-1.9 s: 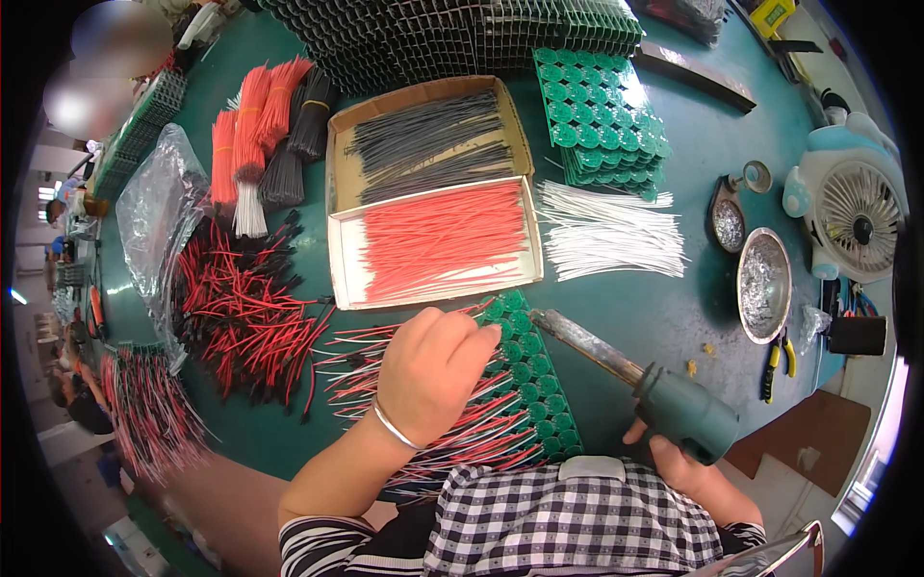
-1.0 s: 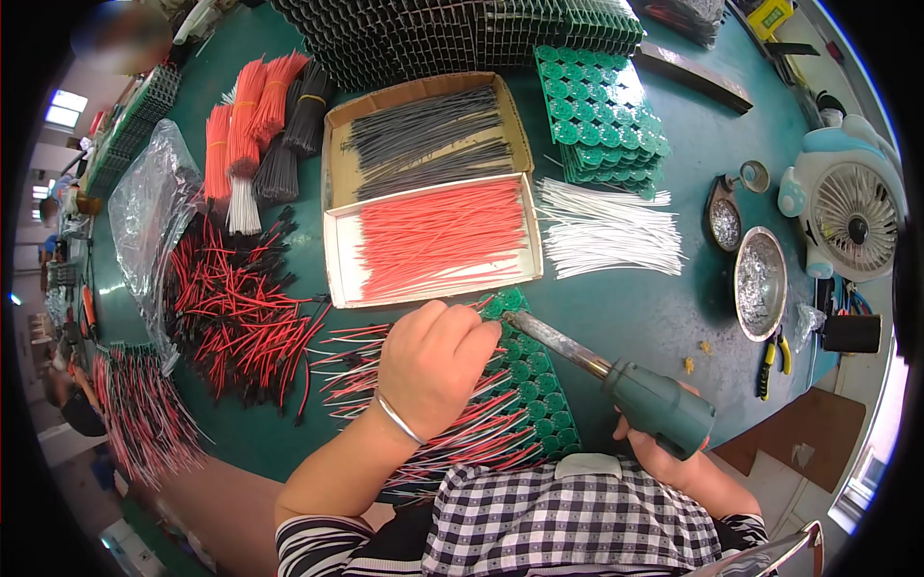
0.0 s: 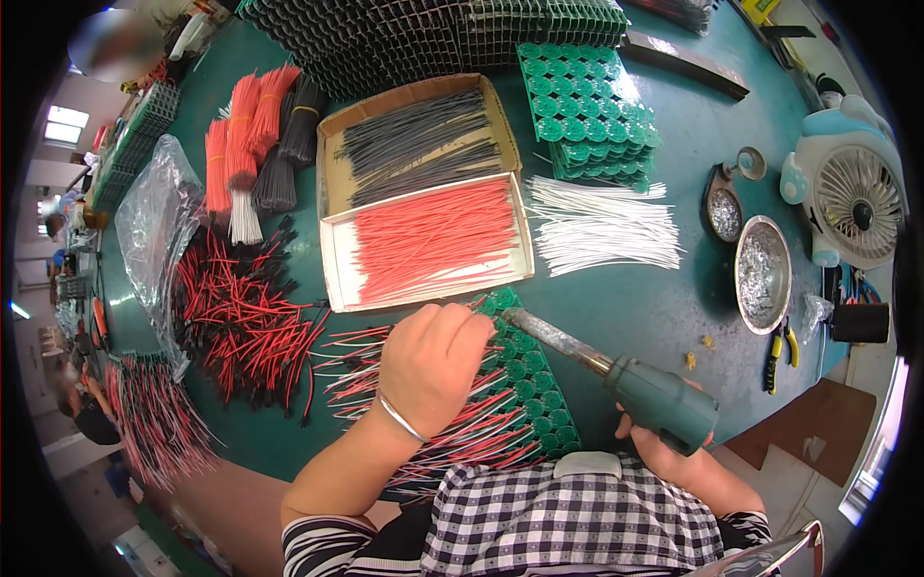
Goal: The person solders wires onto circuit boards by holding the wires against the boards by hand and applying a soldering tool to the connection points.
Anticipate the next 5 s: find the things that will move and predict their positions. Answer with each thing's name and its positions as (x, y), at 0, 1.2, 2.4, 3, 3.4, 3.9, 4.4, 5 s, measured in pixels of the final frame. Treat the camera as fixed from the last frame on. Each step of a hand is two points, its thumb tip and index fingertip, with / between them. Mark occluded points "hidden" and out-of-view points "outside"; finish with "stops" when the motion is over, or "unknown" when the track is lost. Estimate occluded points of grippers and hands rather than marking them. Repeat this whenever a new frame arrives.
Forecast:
green soldering gun: (638, 388) (782, 382) (639, 385) (677, 375) (657, 402) (637, 404) (653, 401) (641, 403)
right hand: (626, 428)/(622, 387) (750, 415)/(757, 378) (626, 428)/(619, 400) (659, 423)/(652, 377) (643, 437)/(634, 412) (629, 432)/(620, 417) stops

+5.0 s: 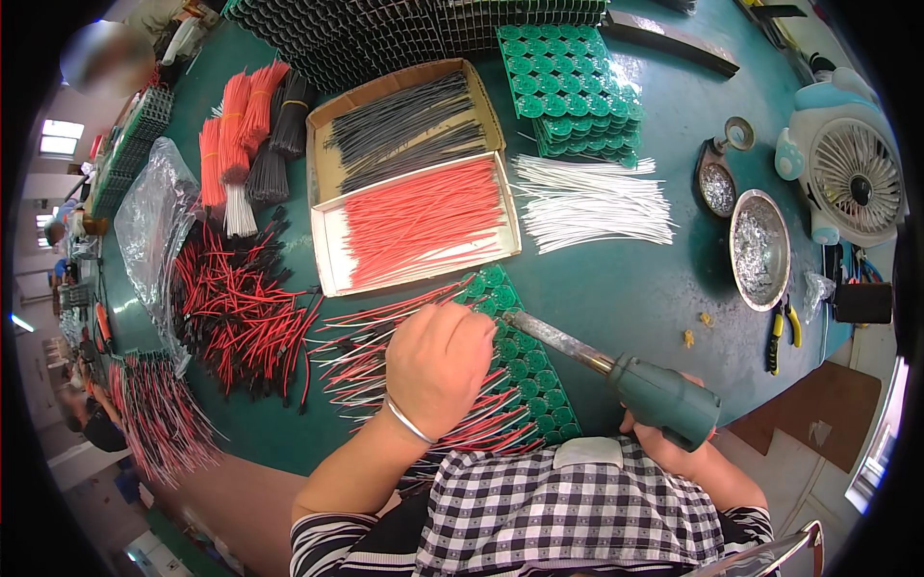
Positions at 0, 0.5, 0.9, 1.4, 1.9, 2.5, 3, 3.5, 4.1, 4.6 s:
green soldering gun: (642, 385) (654, 379) (680, 354) (688, 346) (689, 345) (662, 356) (652, 401) (642, 404) stops
small bunch of red and black wires: hidden hidden hidden (316, 293) (283, 337) (280, 348) (472, 333) stops
left hand: (481, 335)/(483, 328) (483, 333)/(485, 327) (488, 328)/(487, 316) (321, 296)/(310, 293) (280, 337)/(264, 340) (273, 369)/(269, 354) (470, 358)/(483, 347) (473, 368)/(491, 352) (473, 366)/(489, 351) (479, 360)/(489, 351)
right hand: (631, 418)/(622, 395) (634, 420)/(627, 398) (660, 404)/(656, 359) (670, 398)/(665, 352) (676, 395)/(669, 346) (654, 402)/(639, 360) (649, 422)/(634, 421) (639, 426)/(630, 426) stops

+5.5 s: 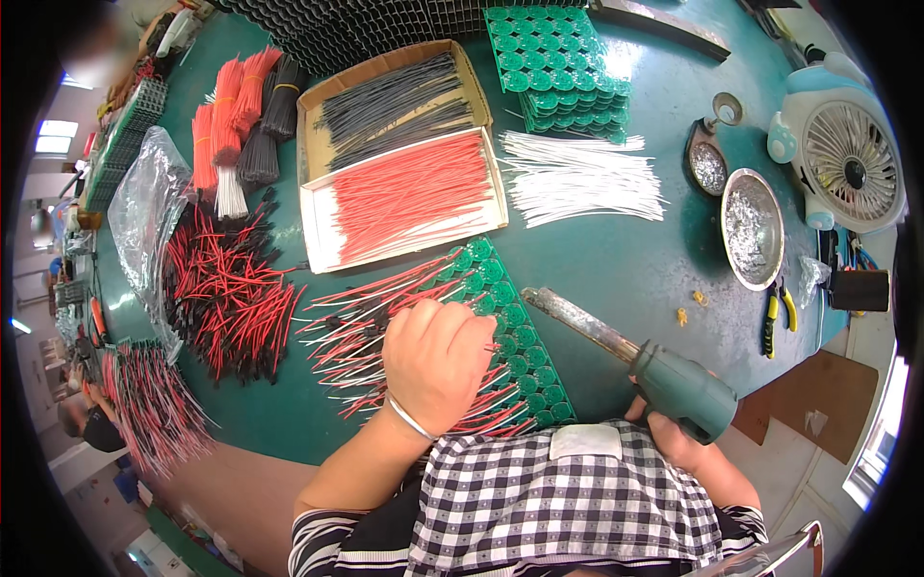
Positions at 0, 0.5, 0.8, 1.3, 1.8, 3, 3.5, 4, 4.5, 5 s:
green soldering gun: (661, 372) (638, 377) (716, 353) (799, 359) (661, 399) (652, 406) (645, 404) (646, 403) (679, 364) (694, 357)
left hand: (480, 336)/(488, 326) (480, 335)/(488, 325) (483, 332)/(487, 325) (487, 337)/(494, 313) (484, 362)/(499, 347) (487, 359)/(499, 347) (485, 348)/(490, 348) (486, 346)/(492, 345) (498, 349)/(493, 344) (290, 274)/(284, 271)
right hand: (642, 411)/(635, 394) (638, 410)/(624, 390) (689, 398)/(690, 362) (768, 387)/(781, 356) (647, 426)/(640, 413) (638, 432)/(633, 410) (633, 433)/(629, 415) (638, 430)/(630, 411) (666, 411)/(655, 364) (671, 407)/(663, 359)

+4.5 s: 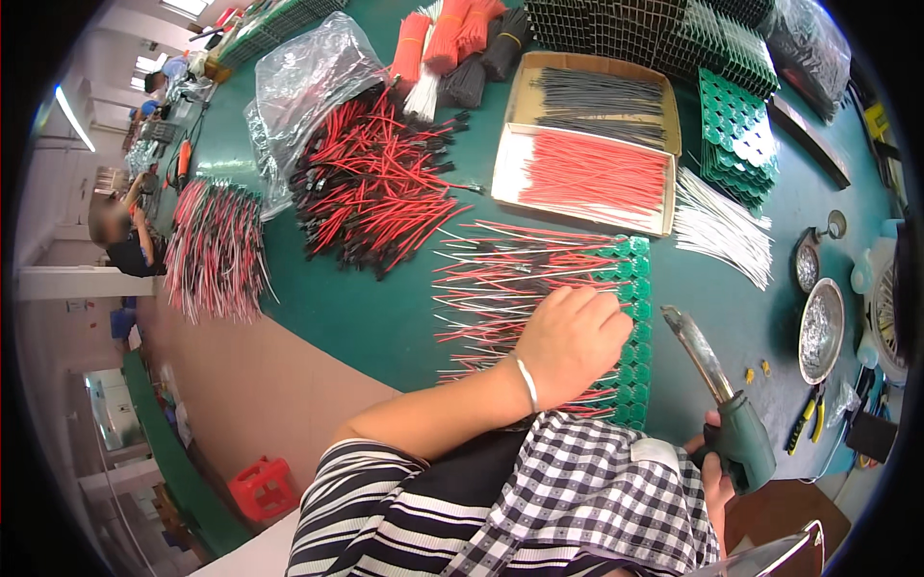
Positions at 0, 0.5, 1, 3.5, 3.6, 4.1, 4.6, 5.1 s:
green soldering gun: (736, 418) (749, 418) (750, 411) (702, 452) (695, 450) (686, 449) (719, 454) (707, 452)
small bunch of red and black wires: hidden (450, 196) (434, 215) (603, 363) (603, 363) (604, 364) hidden hidden
left hand: (613, 337)/(614, 329) (457, 191)/(453, 185) (430, 212)/(423, 207) (597, 353)/(611, 348) (600, 351)/(609, 348) (597, 352)/(610, 349) (605, 343)/(613, 340) (603, 358)/(614, 358)
right hand: (711, 455)/(717, 412) (716, 453)/(723, 412) (719, 448)/(728, 408) (681, 471)/(682, 456) (682, 471)/(681, 452) (670, 477)/(672, 458) (679, 487)/(700, 446) (671, 481)/(688, 445)

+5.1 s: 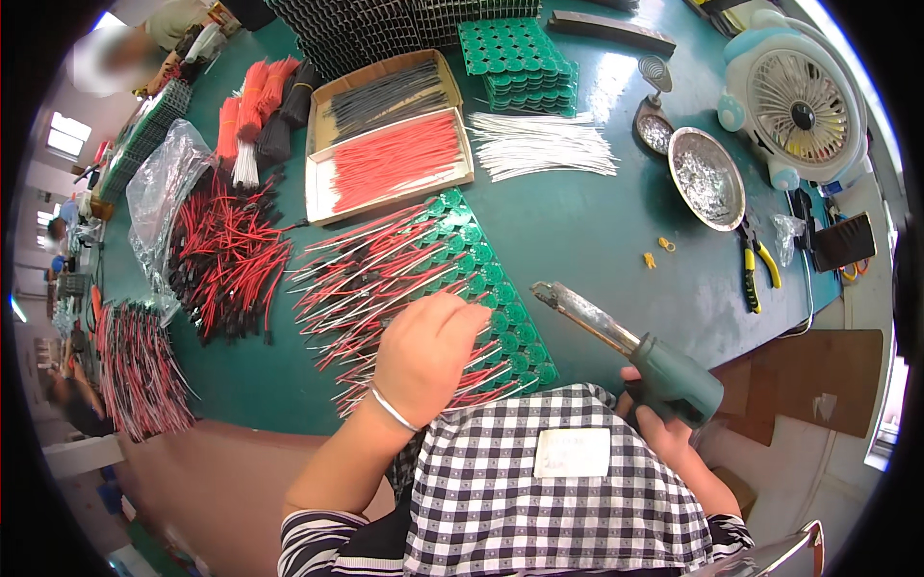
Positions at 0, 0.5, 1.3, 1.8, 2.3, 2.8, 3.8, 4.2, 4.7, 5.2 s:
green soldering gun: (657, 364) (638, 392) (649, 383) (624, 385) (629, 382) (740, 332) (682, 349) (780, 310) (659, 386) (635, 392)
right hand: (637, 412)/(630, 368) (622, 424)/(617, 400) (620, 425)/(615, 403) (618, 420)/(611, 395) (620, 420)/(611, 398) (710, 372)/(714, 332) (665, 395)/(667, 351) (757, 342)/(770, 310) (638, 412)/(631, 399) (616, 415)/(612, 396)

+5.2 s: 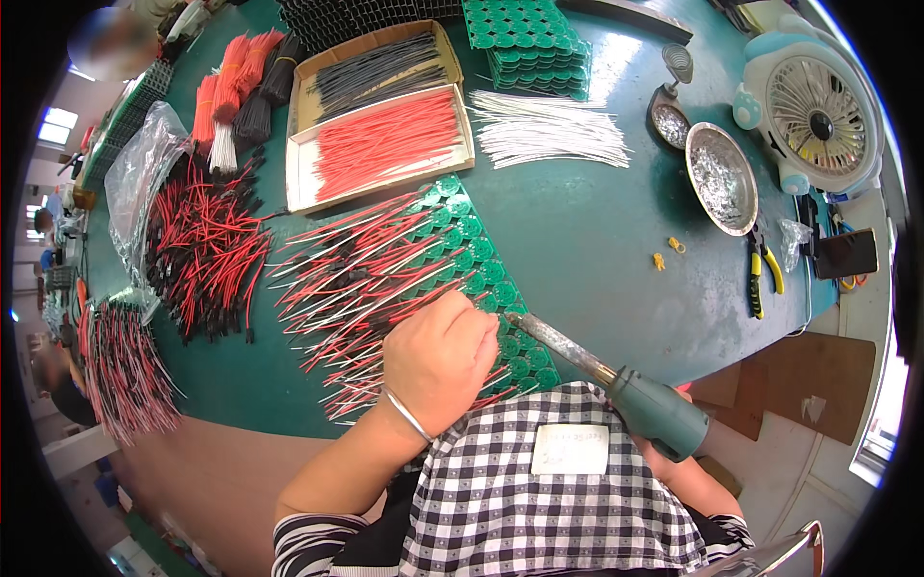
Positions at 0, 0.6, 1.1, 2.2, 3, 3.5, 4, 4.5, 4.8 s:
green soldering gun: (637, 398) (636, 398) (673, 362) (676, 346) (646, 407) (627, 407) (646, 417) (628, 408) (625, 407)
small bunch of red and black wires: hidden hidden hidden (260, 263) (486, 334) (486, 329) (487, 328) (492, 354) (496, 359)
right hand: (617, 421)/(613, 402) (619, 427)/(612, 408) (641, 413)/(654, 360) (653, 398)/(657, 348) (626, 432)/(620, 414) (616, 433)/(608, 412) (621, 448)/(622, 407) (616, 437)/(610, 410) (614, 436)/(607, 414)

